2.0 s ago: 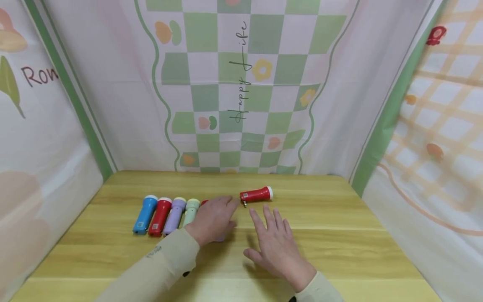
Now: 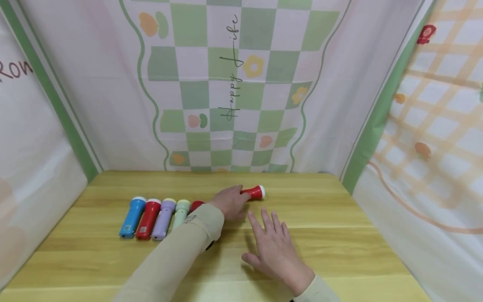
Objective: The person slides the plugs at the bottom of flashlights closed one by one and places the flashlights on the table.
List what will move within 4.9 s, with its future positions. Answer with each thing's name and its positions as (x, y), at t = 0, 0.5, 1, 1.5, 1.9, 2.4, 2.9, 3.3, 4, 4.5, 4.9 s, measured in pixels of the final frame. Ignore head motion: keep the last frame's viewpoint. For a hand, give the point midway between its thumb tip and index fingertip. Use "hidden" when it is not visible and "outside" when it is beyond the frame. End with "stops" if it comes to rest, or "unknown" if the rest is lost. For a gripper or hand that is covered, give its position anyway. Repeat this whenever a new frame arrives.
red flashlight with white rim: (251, 194) (252, 193) (252, 195) (251, 197) (251, 198) (251, 199) (251, 200) (249, 201) (243, 204) (241, 209) (240, 209)
left hand: (257, 206) (256, 210) (255, 214) (255, 218) (256, 220) (256, 220) (256, 221) (256, 216) (252, 214) (253, 213) (253, 207)

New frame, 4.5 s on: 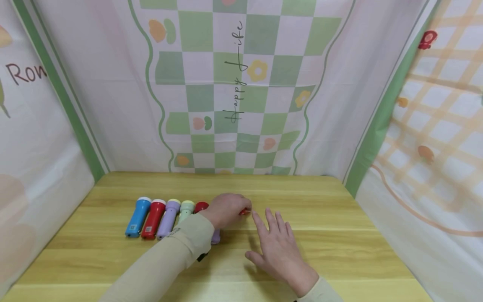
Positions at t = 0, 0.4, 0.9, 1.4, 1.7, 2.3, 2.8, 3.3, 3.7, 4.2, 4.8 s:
red flashlight with white rim: (244, 210) (244, 210) (241, 211) (237, 217) (237, 221) (237, 226) (238, 227) (236, 227) stops
right hand: (260, 232) (260, 228) (262, 219) (261, 214) (259, 213) (253, 217) (254, 218) (252, 221) stops

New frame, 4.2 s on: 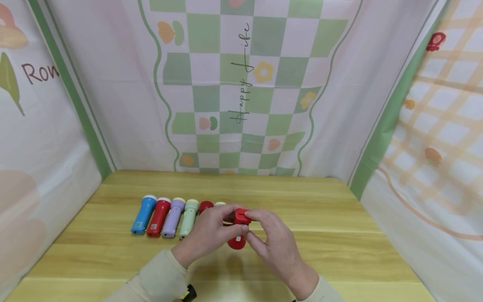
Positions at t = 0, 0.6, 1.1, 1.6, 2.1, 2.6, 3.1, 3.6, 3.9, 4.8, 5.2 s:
red flashlight with white rim: (239, 229) (239, 229) (238, 229) (237, 230) (237, 232) (237, 233) (238, 234) (237, 235) (238, 235) (244, 229) (244, 219)
left hand: (260, 222) (259, 221) (259, 221) (257, 222) (257, 222) (256, 222) (258, 222) (257, 220) (258, 219) (261, 219) (257, 211)

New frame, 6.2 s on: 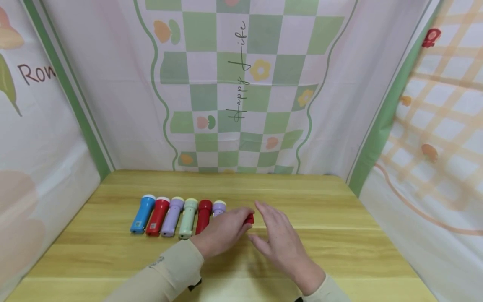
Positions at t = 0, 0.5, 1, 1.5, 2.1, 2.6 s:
red flashlight with white rim: (248, 221) (247, 224) (238, 219) (235, 215) stops
left hand: (262, 220) (261, 224) (259, 233) (252, 235) (250, 235) (248, 235)
right hand: (263, 220) (263, 220) (264, 227) stops

